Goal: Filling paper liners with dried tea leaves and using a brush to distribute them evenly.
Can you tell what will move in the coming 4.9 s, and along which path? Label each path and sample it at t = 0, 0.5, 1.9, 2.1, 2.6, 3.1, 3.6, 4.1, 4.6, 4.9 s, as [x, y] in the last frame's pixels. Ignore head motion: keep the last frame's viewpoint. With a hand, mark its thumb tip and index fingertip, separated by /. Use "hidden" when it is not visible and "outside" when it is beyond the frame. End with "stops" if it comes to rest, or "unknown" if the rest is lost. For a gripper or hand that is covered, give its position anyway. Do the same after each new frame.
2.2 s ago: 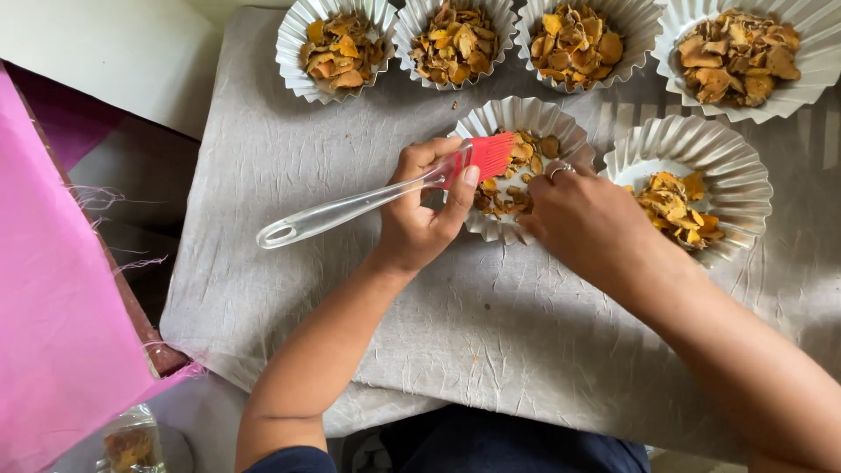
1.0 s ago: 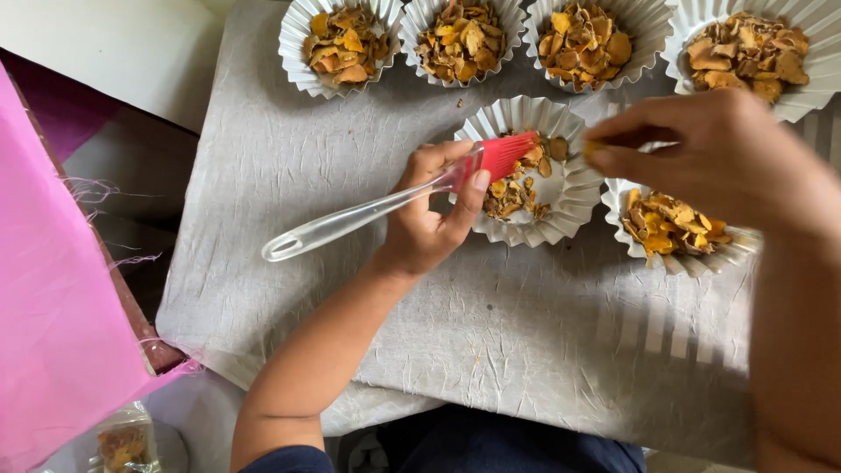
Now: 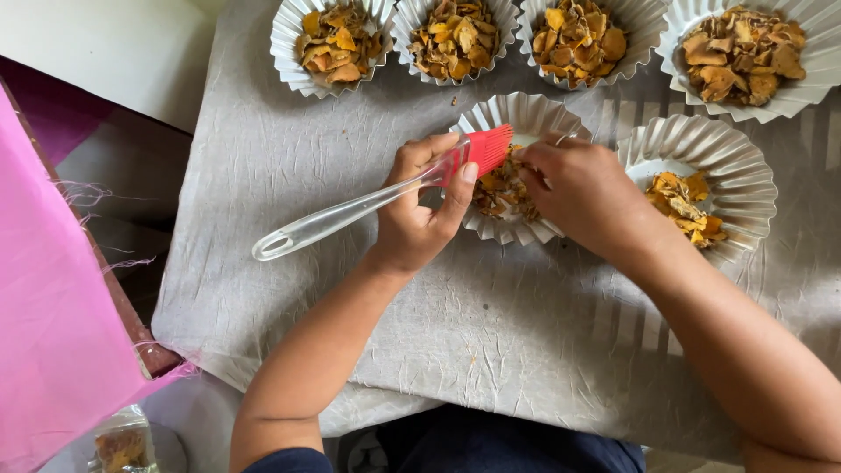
left hand: [472, 169]/[455, 138] [466, 182]/[449, 155] [481, 171]/[465, 141] [482, 170]/[466, 140] [484, 172]/[468, 143] [480, 172]/[464, 141] [477, 189]/[463, 158] [479, 179]/[464, 141] [477, 167]/[461, 137] [478, 171]/[461, 140]
right hand: [523, 169]/[523, 166] [551, 157]/[541, 137] [533, 196]/[541, 195] [528, 202]/[541, 194] [527, 195]/[547, 197] [533, 186]/[538, 181] [547, 147]/[548, 139] [648, 162]/[643, 136] [520, 185]/[527, 178] [521, 191]/[525, 180]

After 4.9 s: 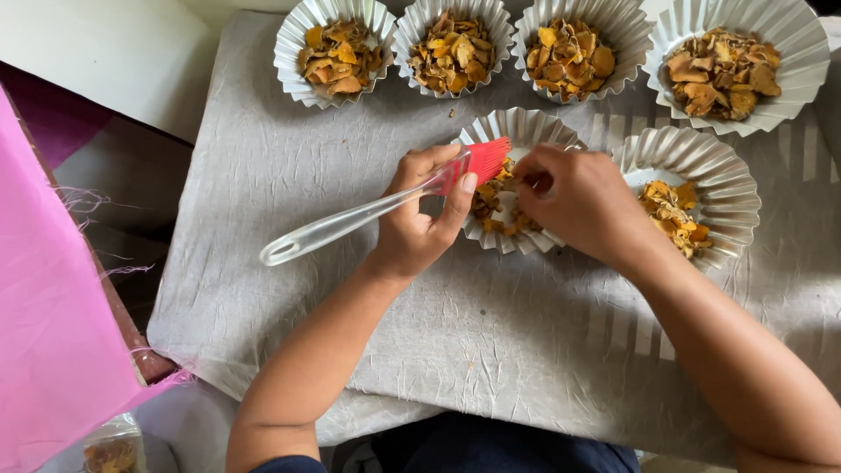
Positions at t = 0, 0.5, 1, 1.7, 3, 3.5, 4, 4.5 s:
red silicone brush with clear handle: [394, 201] [396, 195] [395, 176] [377, 181] [400, 191] [408, 211] [407, 204] [396, 191]
left hand: [474, 179]/[459, 149] [472, 181]/[458, 144] [463, 159]/[446, 131] [455, 164]/[436, 135] [472, 171]/[457, 142] [489, 197]/[474, 163] [481, 191]/[478, 168] [469, 175]/[452, 139]
right hand: [516, 200]/[519, 189] [640, 181]/[650, 172] [494, 213]/[492, 182] [511, 183]/[512, 178] [519, 209]/[525, 191] [530, 178]/[525, 166] [570, 165]/[558, 152] [628, 191]/[638, 136]

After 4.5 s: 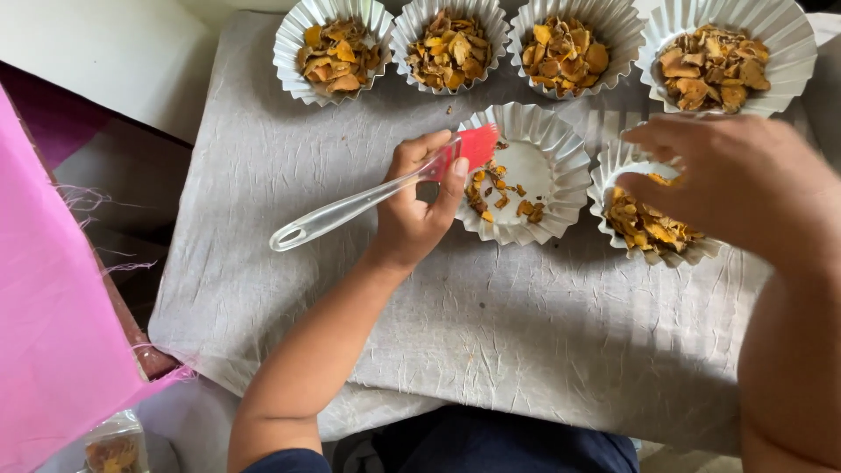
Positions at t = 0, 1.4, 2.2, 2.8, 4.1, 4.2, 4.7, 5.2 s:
red silicone brush with clear handle: [392, 188] [387, 200] [402, 189] [402, 186] [381, 156] [379, 157] [401, 188] [397, 189]
left hand: [463, 171]/[446, 136] [462, 183]/[442, 151] [476, 180]/[464, 149] [474, 176]/[461, 144] [443, 148]/[428, 126] [444, 147]/[429, 126] [471, 179]/[453, 150] [472, 180]/[457, 147]
right hand: [619, 185]/[628, 131] [525, 162]/[518, 156] [631, 161]/[633, 147] [546, 191]/[567, 221] [485, 197]/[484, 196] [488, 196]/[492, 193] [526, 153]/[528, 143] [642, 176]/[642, 170]

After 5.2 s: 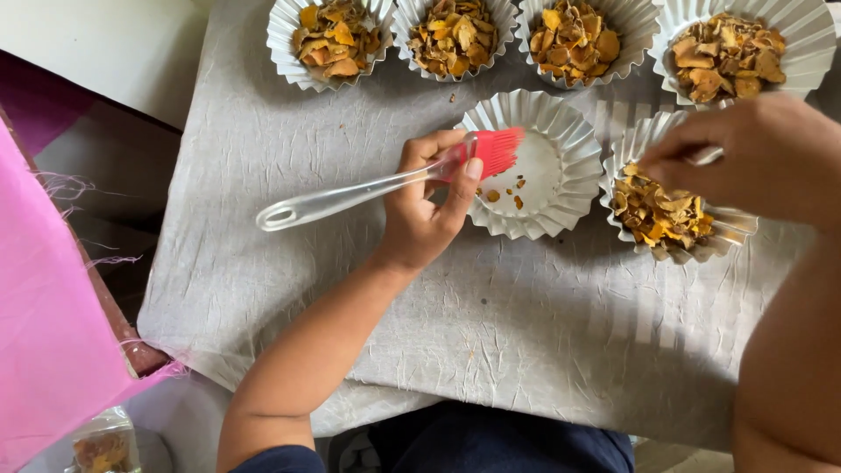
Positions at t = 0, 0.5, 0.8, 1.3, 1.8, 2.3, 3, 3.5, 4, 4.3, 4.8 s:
red silicone brush with clear handle: [397, 181] [392, 166] [385, 165] [385, 161] [385, 162] [387, 160] [385, 160] [412, 182] [399, 172] [392, 167] [394, 165]
left hand: [476, 174]/[461, 138] [460, 153]/[444, 122] [462, 148]/[443, 121] [455, 148]/[436, 122] [456, 147]/[435, 121] [457, 148]/[436, 122] [457, 147]/[436, 121] [485, 179]/[470, 148] [471, 162]/[454, 130] [464, 149]/[446, 121] [463, 144]/[446, 119]
right hand: [651, 171]/[650, 165] [534, 196]/[539, 199] [498, 188]/[512, 182] [490, 198]/[482, 177] [481, 204]/[481, 185] [491, 202]/[483, 187] [514, 192]/[515, 187] [538, 154]/[528, 141] [638, 168]/[632, 161] [509, 198]/[522, 167] [481, 203]/[484, 192]

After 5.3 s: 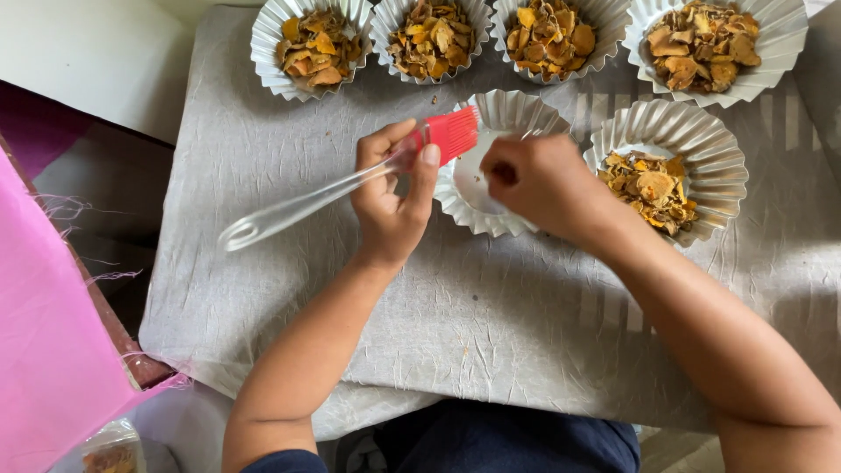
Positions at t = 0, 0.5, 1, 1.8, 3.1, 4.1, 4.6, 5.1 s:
red silicone brush with clear handle: [357, 179] [348, 177] outside outside stops
fluted metal tin: [502, 163] [502, 163] [502, 163] [484, 171] hidden hidden hidden hidden
left hand: [436, 153]/[412, 125] [420, 151]/[409, 126] [383, 8]/outside [464, 227]/[468, 239] unknown
right hand: [488, 183]/[491, 175] [649, 144]/[650, 144] [726, 167]/[721, 103] [685, 182]/[687, 110] [691, 154]/[701, 93] [696, 147]/[704, 89] [692, 150]/[702, 90] [717, 138]/[739, 102]

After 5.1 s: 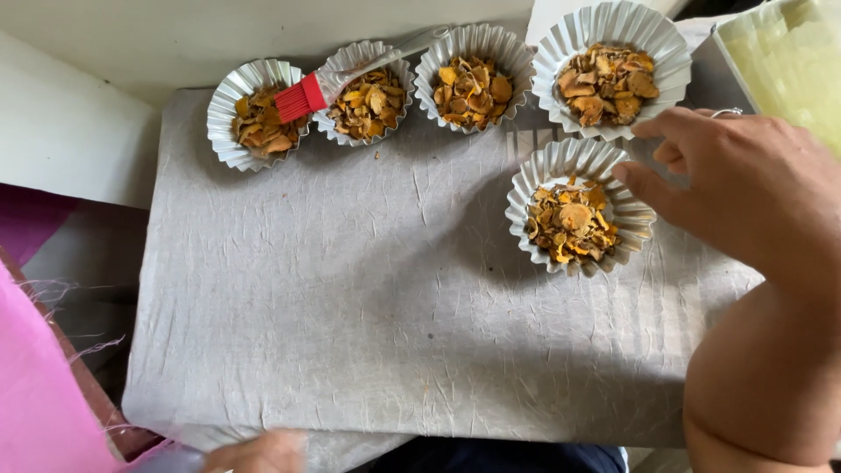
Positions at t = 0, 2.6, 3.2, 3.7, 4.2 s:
fluted metal tin: [582, 208] [481, 200] stops
left hand: [342, 449]/[344, 426] [494, 263]/[491, 213] [478, 272]/[477, 227] [469, 269]/[469, 221] [490, 224]/[472, 151]

